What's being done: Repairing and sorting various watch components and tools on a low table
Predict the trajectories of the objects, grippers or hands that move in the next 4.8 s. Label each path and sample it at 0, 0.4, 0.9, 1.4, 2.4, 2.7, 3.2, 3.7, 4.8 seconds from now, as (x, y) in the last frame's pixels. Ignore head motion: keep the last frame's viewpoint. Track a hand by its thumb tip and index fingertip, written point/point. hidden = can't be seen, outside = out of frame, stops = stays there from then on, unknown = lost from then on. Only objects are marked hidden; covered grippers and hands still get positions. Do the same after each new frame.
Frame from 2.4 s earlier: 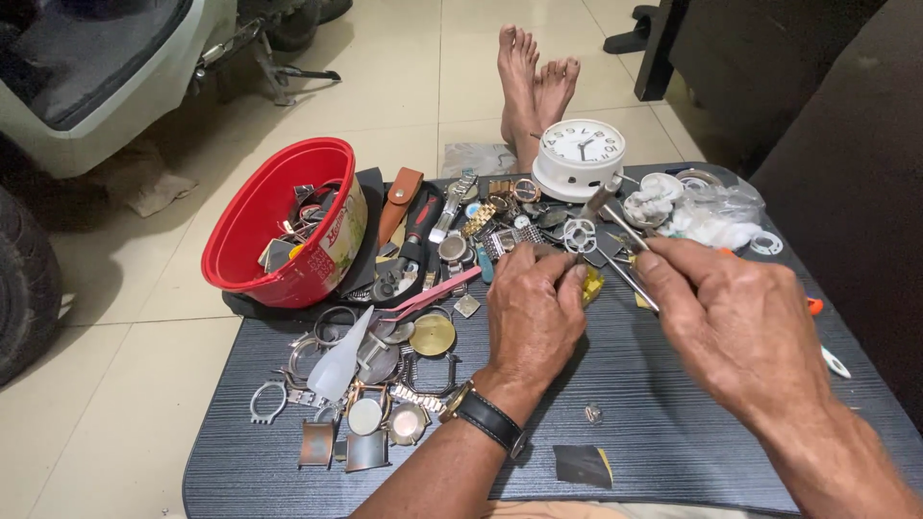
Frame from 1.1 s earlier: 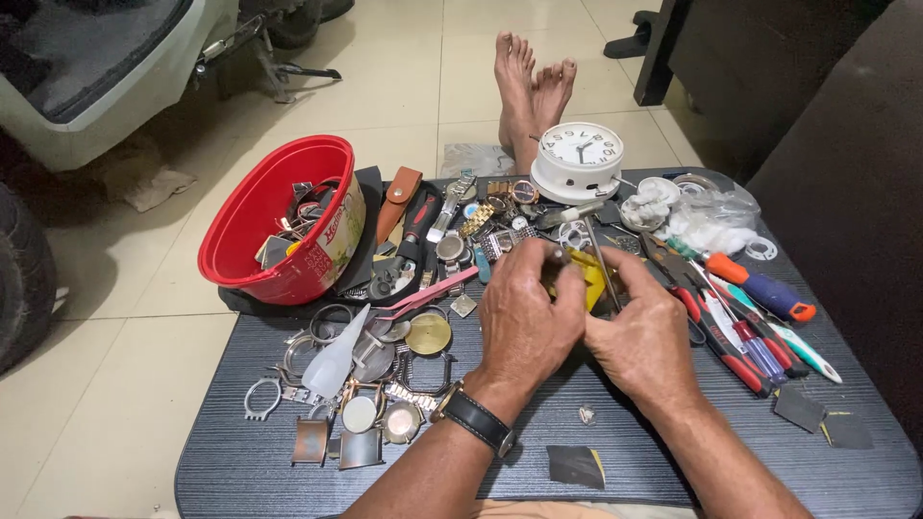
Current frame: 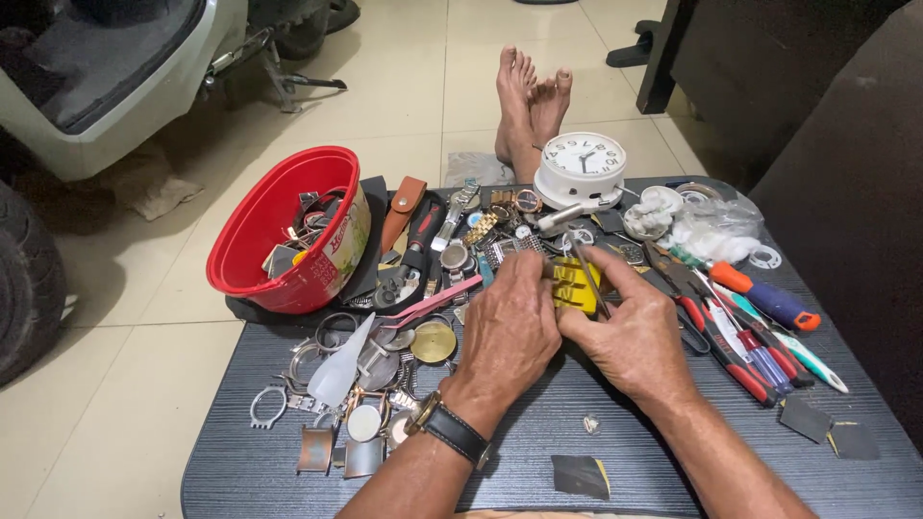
small metal hammer: (588, 274) (613, 263) (665, 266) (650, 264) (666, 282) (705, 263) (736, 234) (709, 216) (653, 290)
yellow slotted watch band holder block: (575, 284) (587, 278) (625, 274) (614, 278) (626, 278) (664, 261) (697, 239) (684, 247) (694, 252)
left hand: (536, 281)/(549, 275) (534, 274)/(545, 264) (571, 335)/(545, 341) (560, 291)/(558, 299) (590, 283)/(578, 288) (566, 289)/(542, 242) (579, 293)/(565, 273) (580, 291)/(577, 292) (559, 295)/(560, 283)
right hand: (563, 317)/(580, 251) (573, 309)/(600, 241) (618, 302)/(644, 253) (621, 309)/(629, 262) (615, 319)/(650, 265) (644, 290)/(701, 259) (677, 252)/(725, 257) (719, 249)/(728, 217) (577, 322)/(566, 285)

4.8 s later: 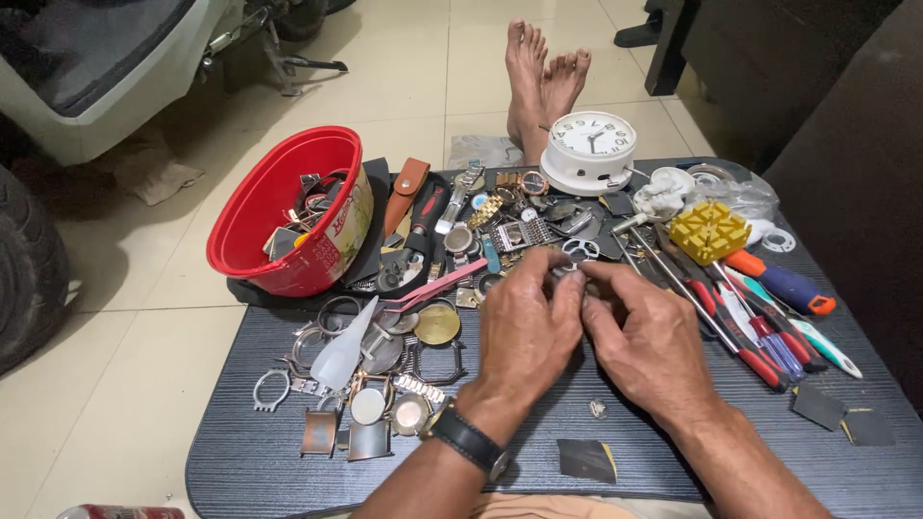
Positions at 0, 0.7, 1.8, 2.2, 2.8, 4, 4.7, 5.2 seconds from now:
round gold and black watch case: (486, 284) hidden (529, 227) (535, 242) (538, 243) (562, 262) (537, 276) (540, 268)
left hand: (569, 277)/(570, 265) (515, 296)/(495, 270) (536, 232)/(514, 201) (529, 251)/(517, 233) (540, 253)/(519, 236) (538, 267)/(544, 255) (549, 288)/(535, 261) (545, 280)/(551, 259)
right hand: (587, 305)/(576, 268) (615, 288)/(593, 277) (574, 302)/(576, 278) (617, 285)/(613, 255) (605, 278)/(608, 278) (608, 259)/(599, 242) (573, 275)/(569, 278) (572, 271)/(566, 277)

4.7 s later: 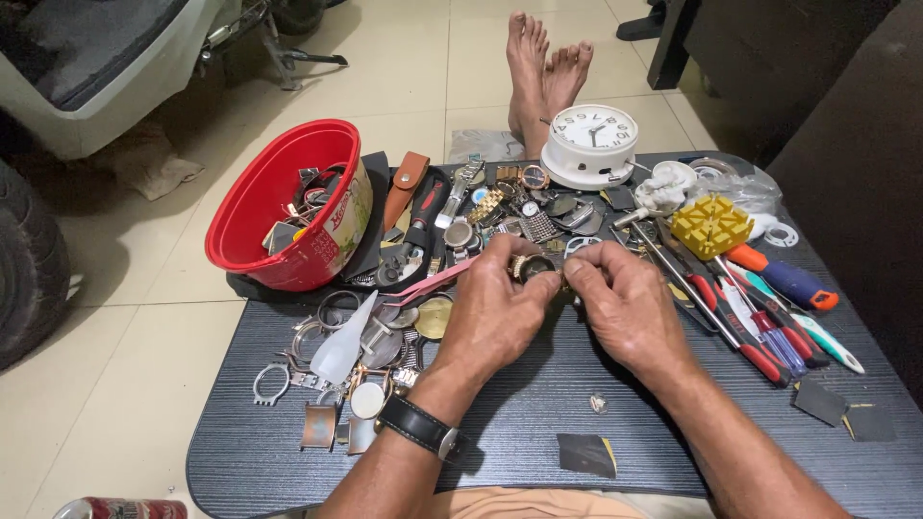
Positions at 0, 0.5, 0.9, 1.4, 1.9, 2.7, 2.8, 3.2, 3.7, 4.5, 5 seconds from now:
white plastic movement spacer rings: (580, 245) (580, 245) (580, 245) (580, 245) (580, 245) (597, 230) (620, 215) (642, 233) stops
left hand: (547, 280)/(534, 254) (544, 272)/(549, 251) (542, 266)/(545, 251) (545, 273)/(544, 256) (534, 270)/(525, 240) (520, 269)/(518, 237) (521, 273)/(525, 249) (574, 318)/(575, 313) (492, 285)/(491, 271) (481, 286)/(473, 281) (479, 272)/(481, 278)
right hand: (572, 268)/(567, 271) (571, 264)/(564, 270) (562, 262)/(545, 255) (608, 309)/(610, 312) (575, 281)/(577, 269) (607, 242)/(611, 245) (626, 228)/(628, 230) (631, 260)/(651, 253) (598, 286)/(593, 270) (588, 295)/(577, 269) (586, 288)/(574, 276)

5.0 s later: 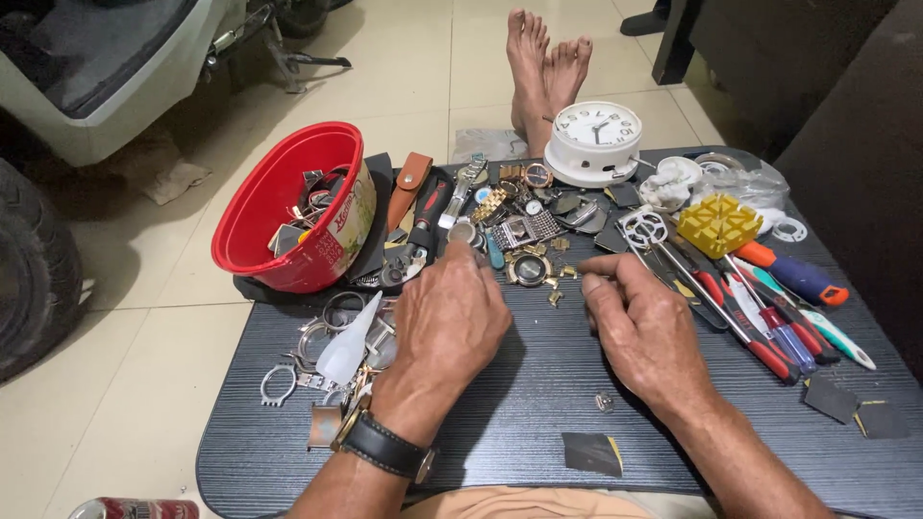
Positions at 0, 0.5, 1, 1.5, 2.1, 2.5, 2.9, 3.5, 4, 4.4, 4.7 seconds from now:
silver rectangular watch case with link bracelet: (525, 229) (525, 229) (525, 229) (527, 195) (571, 250) (564, 283) (563, 295) (572, 323) (556, 311) (549, 286) (545, 287)
left hand: (482, 272)/(484, 278) (557, 306)/(549, 309) (527, 224)/(515, 208) (528, 210)/(520, 202) (564, 265)/(564, 218) (566, 276)/(540, 235) (559, 286)/(532, 253) (588, 331)/(554, 331) (557, 260)/(558, 279) (520, 251)/(532, 252) (520, 249)/(533, 251)
right hand: (591, 286)/(579, 273) (578, 299)/(570, 308) (592, 277)/(583, 291) (603, 268)/(590, 279) (606, 280)/(590, 286) (617, 278)/(607, 284) (605, 279)/(595, 288) (601, 288)/(593, 290) (600, 253)/(588, 254) (615, 257)/(609, 256) (594, 250)/(593, 248)

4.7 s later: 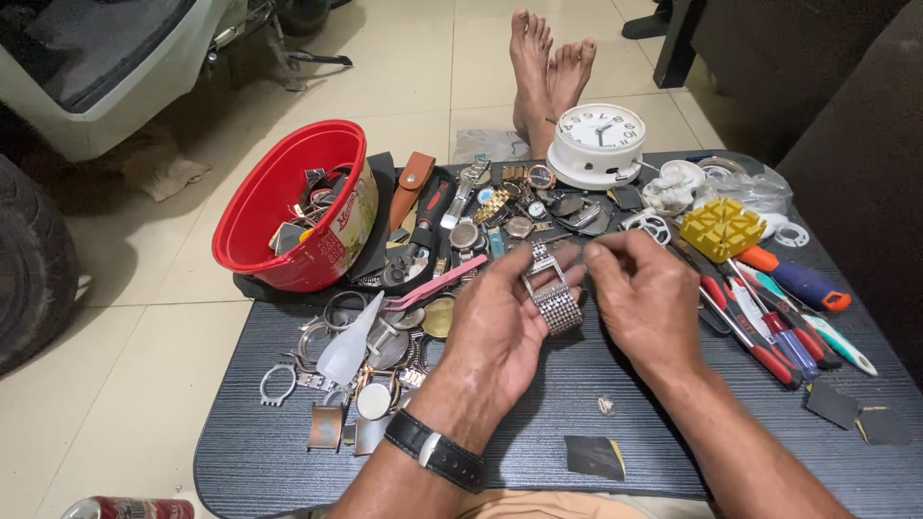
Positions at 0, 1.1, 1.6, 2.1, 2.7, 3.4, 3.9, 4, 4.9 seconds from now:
silver rectangular watch case with link bracelet: (549, 287) (562, 308) (565, 308) (565, 311) (565, 313) (570, 315) (575, 318) (574, 319) (564, 322)
left hand: (522, 249)/(534, 252) (542, 278)/(559, 289) (545, 279)/(561, 288) (546, 279)/(562, 289) (550, 274)/(561, 288) (557, 289)/(570, 292) (559, 290)/(572, 296) (559, 290)/(572, 297) (546, 283)/(557, 294)
right hand: (595, 252)/(594, 250) (594, 215)/(587, 193) (533, 203)/(514, 196) (532, 214)/(519, 215) (581, 249)/(571, 242) (592, 288)/(585, 284) (586, 281)/(579, 281) (583, 283)/(576, 281) (593, 272)/(602, 269)

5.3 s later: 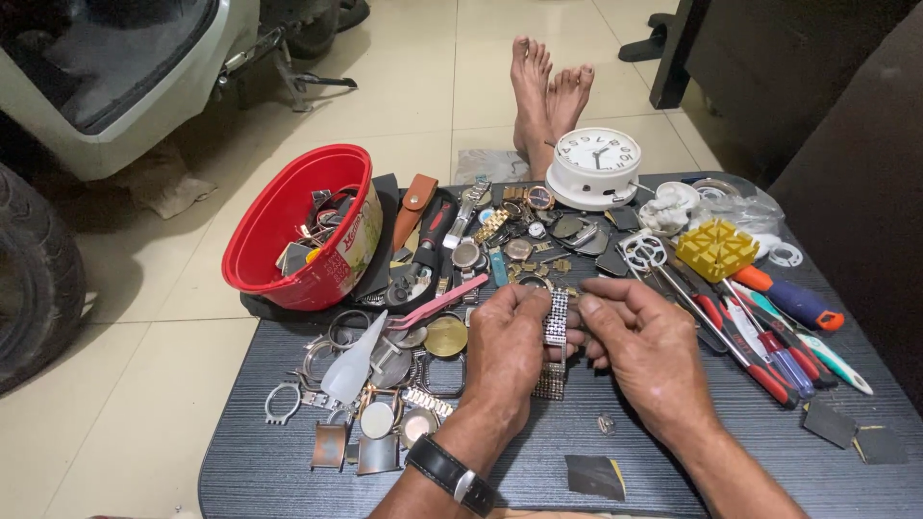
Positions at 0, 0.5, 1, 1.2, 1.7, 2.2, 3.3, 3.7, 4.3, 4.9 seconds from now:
right hand: (587, 307)/(581, 291) (593, 305)/(594, 286) (593, 298)/(595, 282) (595, 293)/(599, 278) (590, 299)/(595, 283) (586, 301)/(590, 284) (589, 320)/(567, 292) (588, 317)/(566, 287) (602, 303)/(586, 282) (573, 309)/(576, 301)

